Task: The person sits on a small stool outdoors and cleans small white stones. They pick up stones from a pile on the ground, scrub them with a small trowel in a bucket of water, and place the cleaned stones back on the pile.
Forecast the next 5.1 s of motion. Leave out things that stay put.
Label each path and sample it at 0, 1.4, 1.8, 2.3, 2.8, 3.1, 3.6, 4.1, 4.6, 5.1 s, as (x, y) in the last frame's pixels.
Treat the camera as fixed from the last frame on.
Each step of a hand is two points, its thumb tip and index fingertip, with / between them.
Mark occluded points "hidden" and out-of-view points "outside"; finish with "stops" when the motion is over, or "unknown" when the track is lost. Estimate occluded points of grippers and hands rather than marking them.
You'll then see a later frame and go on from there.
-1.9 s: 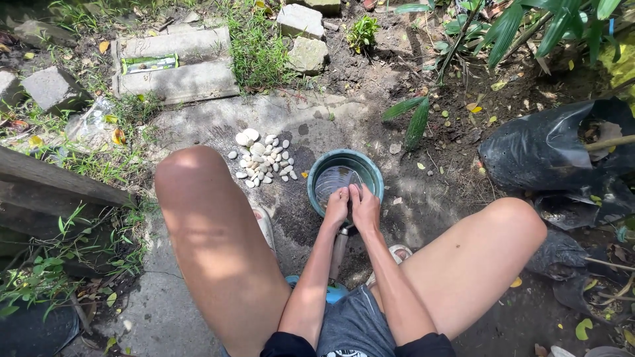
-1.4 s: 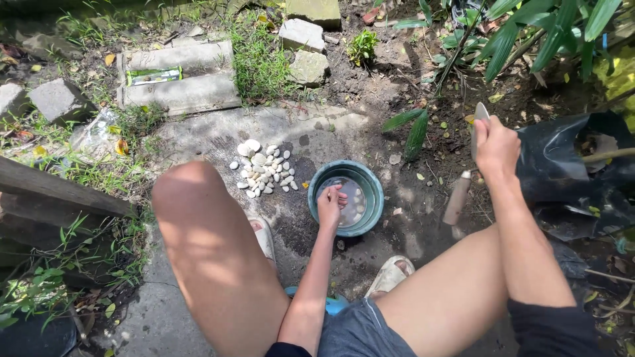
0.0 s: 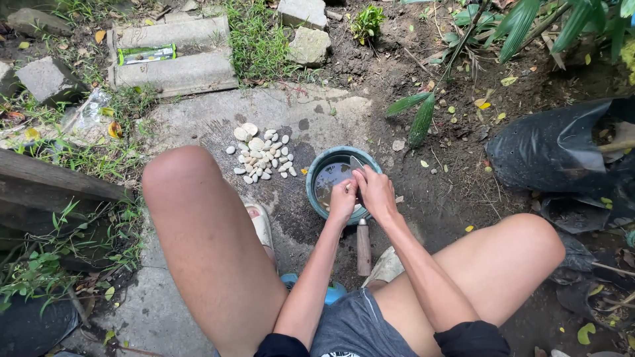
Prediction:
small metal trowel with wooden handle: (361, 213) (386, 195) (385, 198) (381, 198) (370, 205) (368, 206) (371, 204) (369, 205) (368, 208) (364, 210)
left hand: (353, 173)/(360, 177) (335, 199)/(330, 196) (336, 200)/(330, 199) (334, 202)/(333, 200) (355, 162)/(359, 158) (357, 162)/(360, 159) (349, 159)/(353, 155) (361, 164)/(361, 149) (363, 163)/(363, 154) (356, 166)/(356, 158)
right hand: (354, 175)/(359, 176) (386, 151)/(390, 159) (382, 156)/(385, 164) (376, 155)/(380, 164) (359, 160)/(363, 167) (361, 161)/(366, 167) (364, 159)/(369, 166) (359, 161)/(363, 164) (361, 164)/(364, 169) (354, 167)/(359, 175)

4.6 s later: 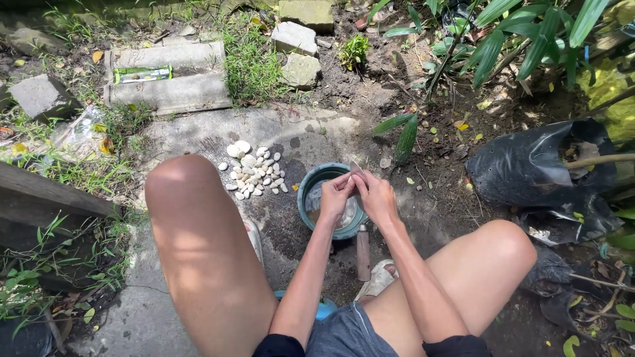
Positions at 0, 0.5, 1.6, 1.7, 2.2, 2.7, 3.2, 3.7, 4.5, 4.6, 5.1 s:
small white stone: (351, 177) (347, 181) (345, 184) (344, 185) (344, 186) (345, 186) (345, 186) (336, 185) (346, 187) stops
left hand: (355, 177)/(355, 169) (349, 180)/(348, 173) (347, 181)/(348, 177) (349, 180)/(351, 177) (345, 182)/(348, 180) (345, 179)/(350, 179) (350, 178)/(351, 180) (337, 181)/(340, 180) (349, 184)/(357, 184) (350, 180)/(356, 177) (351, 182)/(357, 182)
right hand: (354, 177)/(357, 183) (347, 180)/(352, 188) (346, 182)/(351, 190) (347, 181)/(351, 189) (343, 183)/(350, 191) (345, 181)/(350, 191) stops

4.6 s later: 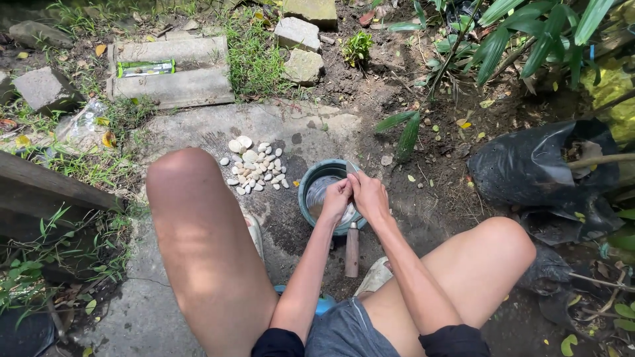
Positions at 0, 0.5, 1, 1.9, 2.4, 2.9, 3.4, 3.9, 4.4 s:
small metal trowel with wooden handle: (352, 217) (352, 216) (352, 217) (351, 218) (353, 217) (352, 218) (362, 207) (372, 204) (367, 200)
small white stone: (347, 182) (347, 182) (347, 183) (343, 187) (344, 179) (342, 183) (324, 199) hidden hidden
left hand: (351, 176)/(357, 174) (352, 178)/(358, 179) (352, 177)/(357, 176) (351, 180)/(352, 180) (350, 177)/(352, 170) (349, 179)/(350, 174) (325, 205)/(323, 198) (326, 204)/(325, 205) (308, 172)/(309, 172)
right hand: (349, 177)/(352, 185) (349, 177)/(351, 184) (349, 177)/(350, 184) (349, 178)/(350, 184) (345, 176)/(346, 184) (347, 177)/(348, 186) (362, 165)/(363, 174) (372, 157)/(374, 172) (364, 155)/(369, 170)

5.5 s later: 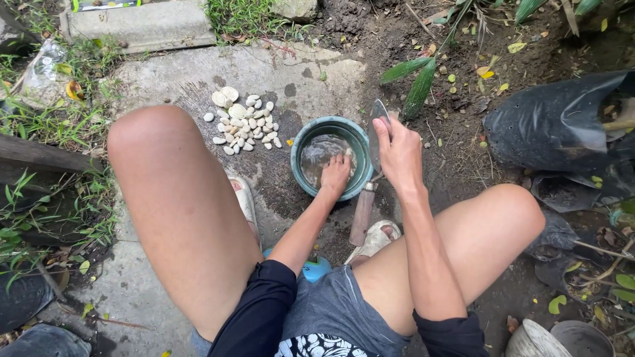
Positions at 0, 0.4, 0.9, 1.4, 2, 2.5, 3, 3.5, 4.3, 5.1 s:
small metal trowel with wooden handle: (374, 174) (376, 178) (377, 179) (370, 180) (363, 177) (363, 175) (362, 178) stops
left hand: (344, 167)/(345, 159) (333, 165)/(332, 162) (327, 170)/(328, 170) (347, 121)/(356, 122) (362, 121)/(369, 115) (366, 123)/(374, 118) (364, 124)/(371, 121) (363, 125)/(368, 126) (345, 122)/(347, 124) (330, 173)/(328, 171)
right hand: (375, 122)/(375, 132) (376, 126)/(375, 129) (378, 128)/(377, 136) (369, 130)/(369, 137) (364, 123)/(363, 135) (365, 124)/(365, 138) (362, 125)/(363, 141) (362, 129)/(361, 142) (367, 124)/(366, 136) (361, 130)/(365, 144)

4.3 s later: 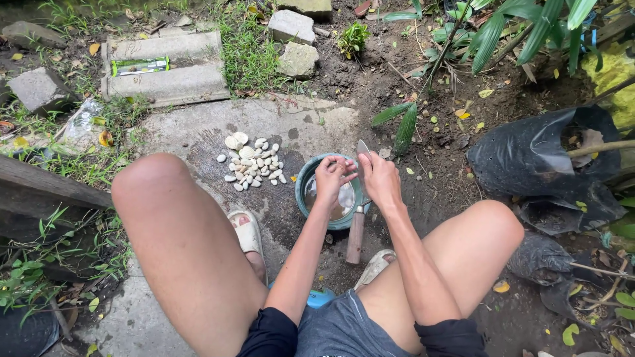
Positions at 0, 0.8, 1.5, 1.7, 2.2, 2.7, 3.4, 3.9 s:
small metal trowel with wooden handle: (360, 200) (362, 203) (358, 202) (355, 201) (354, 206) (352, 207) (346, 209) (345, 208)
small white stone: (348, 163) (349, 163) (350, 164) (348, 160) (347, 161) (345, 166) (344, 174) (331, 181)
left hand: (343, 156)/(344, 158) (331, 206)/(329, 205) (349, 157)/(352, 158) (348, 150)/(354, 150) (349, 158)/(350, 151) (348, 160)/(347, 158) (345, 168)/(344, 166) (335, 178)/(336, 177)
right hand: (361, 154)/(361, 166) (357, 159)/(360, 172) (353, 157)/(357, 171) (350, 157)/(353, 169) (346, 162)/(346, 171) (344, 162)/(344, 173) (342, 169)/(347, 175) (345, 169)/(349, 178)

